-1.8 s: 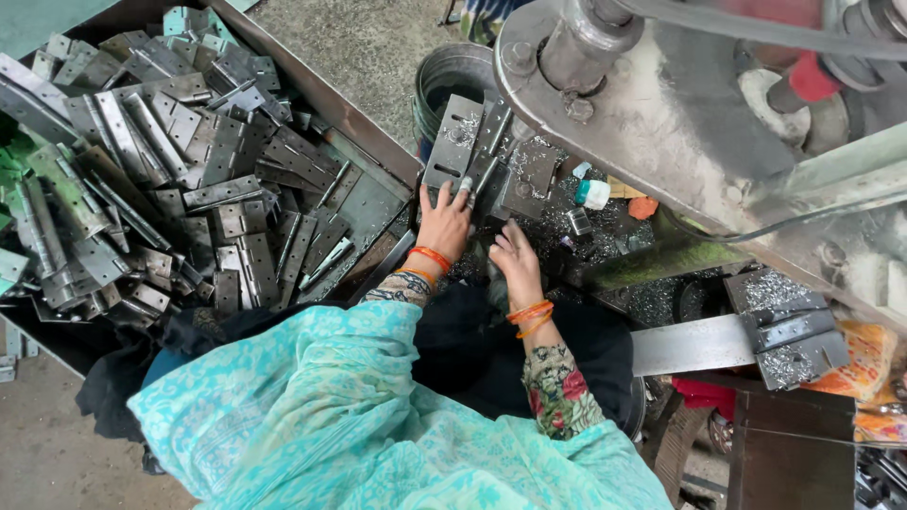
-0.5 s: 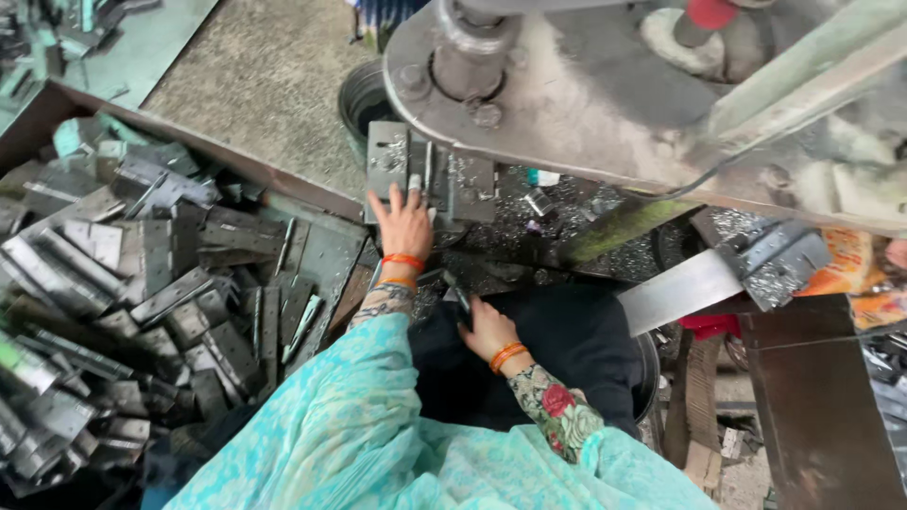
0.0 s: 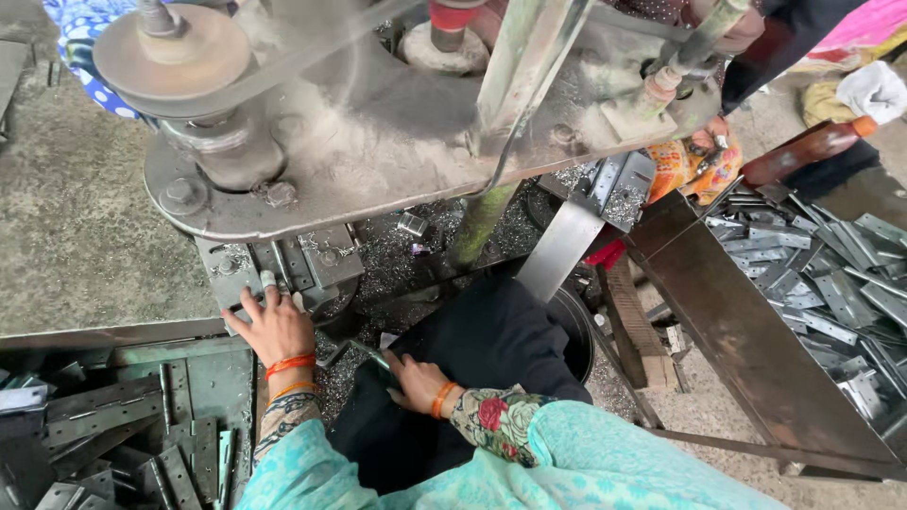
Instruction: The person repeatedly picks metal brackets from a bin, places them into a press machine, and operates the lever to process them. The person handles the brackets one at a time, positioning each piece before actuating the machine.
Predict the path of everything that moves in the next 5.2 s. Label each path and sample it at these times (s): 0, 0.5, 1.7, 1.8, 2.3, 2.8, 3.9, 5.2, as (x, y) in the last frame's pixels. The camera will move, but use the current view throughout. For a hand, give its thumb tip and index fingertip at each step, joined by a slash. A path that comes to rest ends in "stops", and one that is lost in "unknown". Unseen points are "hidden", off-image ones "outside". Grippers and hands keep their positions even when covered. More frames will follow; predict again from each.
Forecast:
steel hinge bracket: (282, 265) (287, 253) (289, 247) (284, 243) (282, 239) (300, 291) (303, 294) (295, 271)
left hand: (293, 310)/(287, 301) (298, 288)/(294, 281) (298, 282)/(296, 277) (296, 274)/(291, 269) (297, 280)/(293, 273) (313, 336)/(305, 322) (310, 337)/(286, 321) (311, 317)/(306, 305)
right hand: (389, 391)/(385, 348) (381, 381)/(379, 341) (387, 372)/(382, 335) (389, 379)/(385, 339) (391, 378)/(387, 338) (376, 375)/(372, 331) (336, 322)/(331, 320) (392, 388)/(387, 347)

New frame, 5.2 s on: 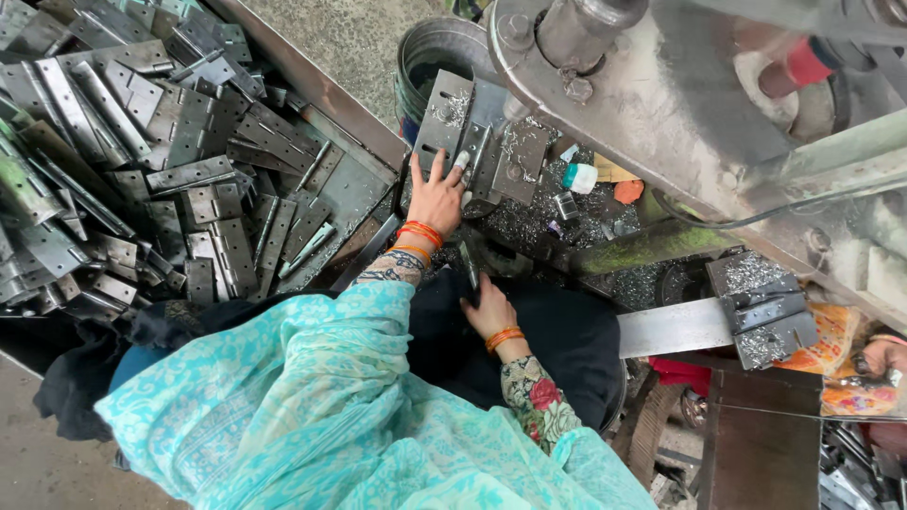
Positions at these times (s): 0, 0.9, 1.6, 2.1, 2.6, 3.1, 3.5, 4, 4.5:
metal machine lever handle: (469, 269) (473, 270) (472, 268) (470, 281) (475, 267) (473, 264) (480, 255) (471, 273) (471, 244)
steel hinge bracket: (478, 156) (480, 140) (481, 135) (482, 137) (488, 115) (487, 107) stops
steel hinge bracket: (308, 249) (308, 249) (308, 249) (308, 249) (308, 249) (308, 249) (308, 249) (308, 249) (299, 220)
left hand: (457, 199)/(460, 187) (467, 184)/(465, 175) (472, 175)/(466, 162) (473, 175)/(469, 164) (478, 158)/(477, 148) (481, 160)/(473, 150) (475, 155)/(472, 142) (480, 150)/(474, 140) (310, 217)/(294, 199)
right hand: (460, 303)/(481, 271) (466, 294)/(487, 264) (465, 297)/(486, 261) (462, 304)/(482, 272) (468, 289)/(487, 258) (463, 289)/(484, 259) (474, 274)/(491, 248) (467, 296)/(485, 264) (469, 269)/(485, 243)

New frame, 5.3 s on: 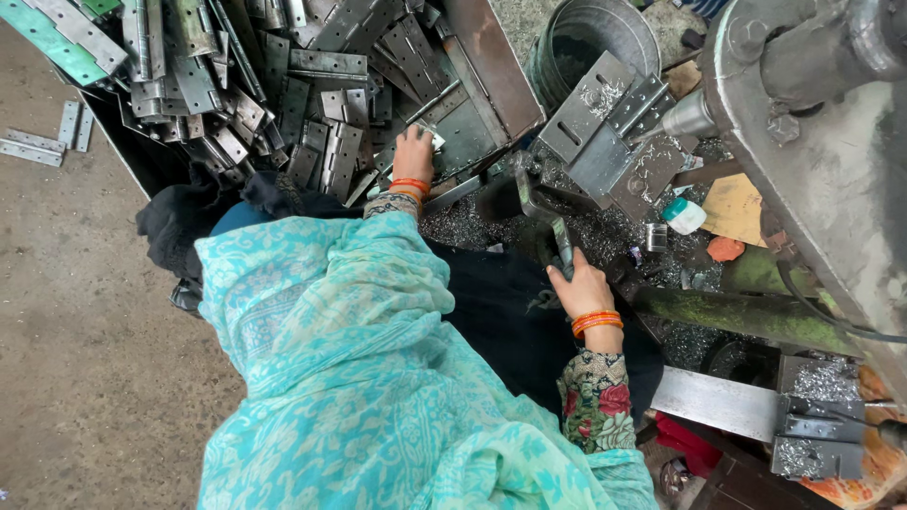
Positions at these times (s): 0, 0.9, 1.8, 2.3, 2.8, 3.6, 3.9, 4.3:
metal machine lever handle: (563, 245) (562, 253) (559, 254) (558, 252) (557, 249) (533, 273) (543, 275) (542, 278)
steel hinge bracket: (421, 144) (419, 154) (431, 149) (589, 150) (615, 184) (614, 162) (618, 160) (629, 153)
left hand: (424, 156)/(432, 135) (430, 175)/(429, 154) (418, 164)/(408, 133) (559, 158)/(558, 114) (555, 217)/(564, 196) (566, 200)/(564, 190) (566, 197)/(565, 189) (584, 184)/(581, 175)
right hand: (549, 269)/(577, 248) (546, 273)/(573, 254) (542, 277)/(572, 256) (540, 276)/(571, 255) (537, 278)/(568, 255) (512, 299)/(546, 277) (528, 291)/(558, 270) (519, 295)/(550, 275)

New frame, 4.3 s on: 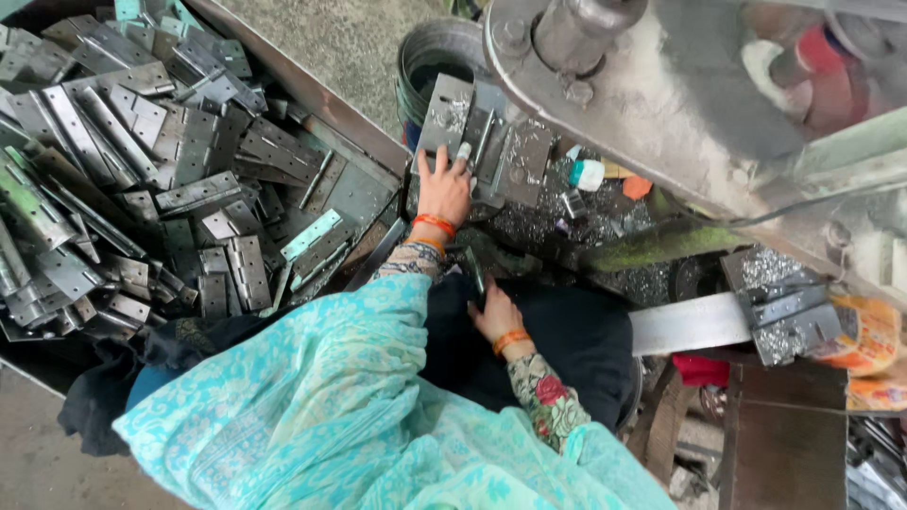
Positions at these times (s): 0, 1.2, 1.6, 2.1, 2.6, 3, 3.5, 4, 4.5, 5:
metal machine lever handle: (476, 278) (469, 285) (473, 259) (474, 265) (478, 261) (478, 261) (478, 266) (478, 260) (470, 276) (470, 282)
steel hinge bracket: (482, 140) (482, 121) (474, 126) (466, 180) (477, 199) (466, 183) (470, 163) (471, 152) (469, 146) (475, 145)
left hand: (468, 180)/(463, 173) (479, 154)/(470, 142) (469, 171)/(458, 162) (443, 215)/(441, 205) (436, 192)/(425, 189) (440, 183)/(432, 158) (460, 203)/(459, 187) (457, 189)/(456, 182) (462, 178)/(456, 169) (460, 185)/(457, 179)
right hand: (464, 303)/(485, 271) (465, 310)/(484, 278) (469, 283)/(485, 259) (463, 284)/(482, 255) (502, 215)/(515, 187) (483, 217)/(485, 204) (474, 289)/(491, 251) (473, 288)/(491, 255) (467, 303)/(486, 261) (457, 313)/(478, 277)

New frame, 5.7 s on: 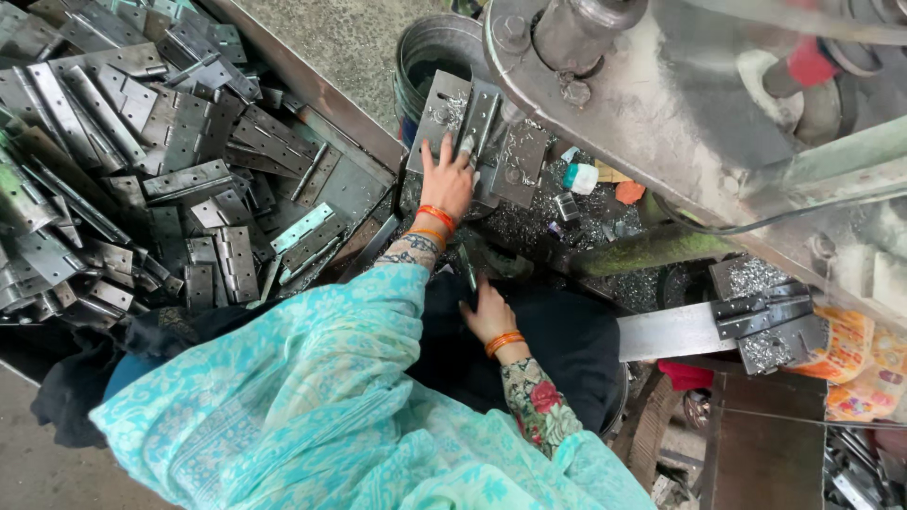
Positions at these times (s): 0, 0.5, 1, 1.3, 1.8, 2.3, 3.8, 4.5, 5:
metal machine lever handle: (468, 273) (470, 286) (473, 251) (469, 252) (468, 255) (468, 265) (465, 285) (465, 275) (467, 285)
steel hinge bracket: (306, 232) (306, 232) (307, 223) (307, 222) (303, 216) (395, 144) (476, 145) (478, 125) (490, 119)
left hand: (475, 175)/(467, 167) (483, 155)/(475, 143) (311, 205)/(305, 187) (326, 225)/(312, 210) (323, 223)/(322, 200) (409, 154)/(396, 132) (463, 183)/(461, 175) (475, 172)/(468, 166) (480, 155)/(474, 146)
right hand: (461, 304)/(483, 270) (462, 305)/(483, 274) (471, 274)/(488, 253) (467, 271)/(485, 243) (467, 275)/(482, 244) (462, 288)/(479, 254) (455, 307)/(478, 275) stops

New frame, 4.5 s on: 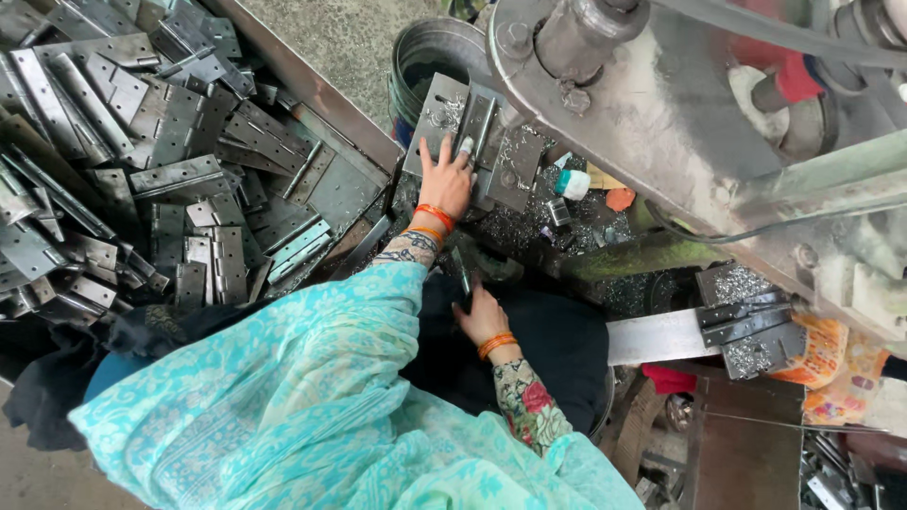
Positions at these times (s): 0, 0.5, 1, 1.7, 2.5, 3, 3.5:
metal machine lever handle: (462, 279) (464, 289) (468, 267) (472, 265) (472, 262) (460, 282) (462, 285)
steel hinge bracket: (480, 130) (492, 126) (470, 164) (486, 203) (472, 163) (472, 156) (476, 140)
left hand: (474, 177)/(467, 170) (479, 160)/(473, 151) (450, 215)/(448, 200) (461, 197)/(446, 193) (463, 208)/(458, 190) (457, 203)/(456, 191) (468, 178)/(459, 170)
right hand: (455, 308)/(478, 275) (453, 313)/(475, 280) (459, 289)/(477, 262) (509, 217)/(519, 198) (466, 285)/(483, 247) (455, 310)/(473, 282) (449, 308)/(471, 278)

